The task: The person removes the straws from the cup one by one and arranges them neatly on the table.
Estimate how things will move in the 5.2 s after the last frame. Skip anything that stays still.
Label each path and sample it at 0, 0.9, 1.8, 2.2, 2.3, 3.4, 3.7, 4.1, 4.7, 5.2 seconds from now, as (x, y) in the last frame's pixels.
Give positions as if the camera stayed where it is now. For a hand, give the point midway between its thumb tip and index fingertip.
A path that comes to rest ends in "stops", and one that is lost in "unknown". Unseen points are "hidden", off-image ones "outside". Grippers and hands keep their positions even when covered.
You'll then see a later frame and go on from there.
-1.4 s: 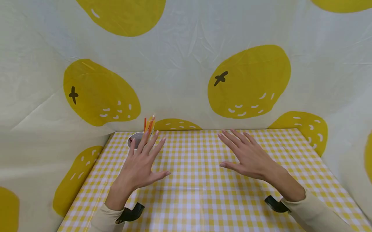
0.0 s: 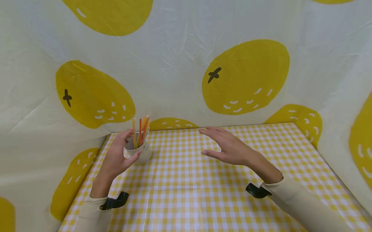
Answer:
black-and-white striped straw: hidden hidden hidden hidden hidden (145, 138) (144, 139) (146, 137) (153, 121) (163, 115)
left hand: (140, 141) (130, 137) (132, 142) stops
right hand: (205, 142) (189, 137) (161, 132) (154, 130) (153, 130) (148, 135) (147, 134) (148, 134) (156, 115) (170, 104)

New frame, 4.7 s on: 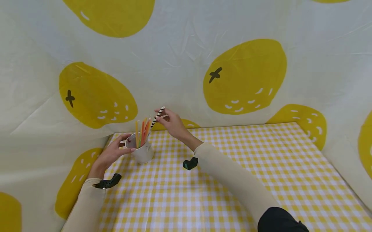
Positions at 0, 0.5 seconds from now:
black-and-white striped straw: (155, 121) (165, 115)
right hand: (158, 115) (172, 104)

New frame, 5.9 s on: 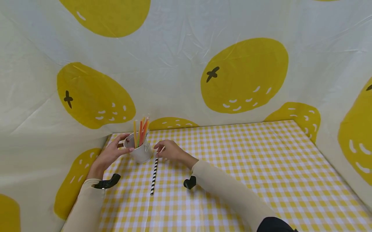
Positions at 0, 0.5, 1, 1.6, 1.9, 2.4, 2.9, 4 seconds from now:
black-and-white striped straw: hidden hidden hidden hidden (145, 138) (145, 138) (147, 134) (156, 121)
right hand: (158, 153) (155, 139) (152, 132) (148, 135) (147, 138) (148, 137) (150, 132) (162, 116)

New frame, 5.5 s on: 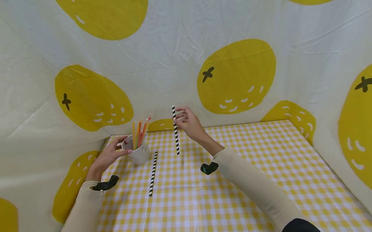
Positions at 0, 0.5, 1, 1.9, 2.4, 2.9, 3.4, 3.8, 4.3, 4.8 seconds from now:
black-and-white striped straw: (176, 130) (177, 137) (176, 144) (167, 158) (163, 169) (161, 173) stops
right hand: (177, 115) (177, 123) (176, 131) (167, 147) (163, 154) (162, 160) (162, 162) (162, 160) (164, 154) (159, 144)

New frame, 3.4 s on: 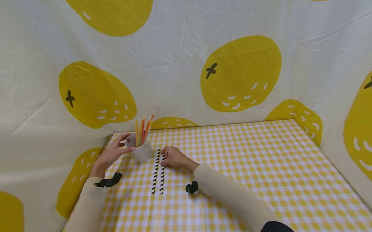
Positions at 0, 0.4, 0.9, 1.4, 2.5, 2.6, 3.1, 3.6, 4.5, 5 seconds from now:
blue straw with white dots: hidden hidden hidden hidden (145, 138) (145, 138) (147, 137) (152, 130) (160, 121) (169, 123)
right hand: (164, 160) (164, 158) (166, 152) (161, 142) (148, 138) (148, 138) (150, 135) (158, 127) (170, 112) (176, 110)

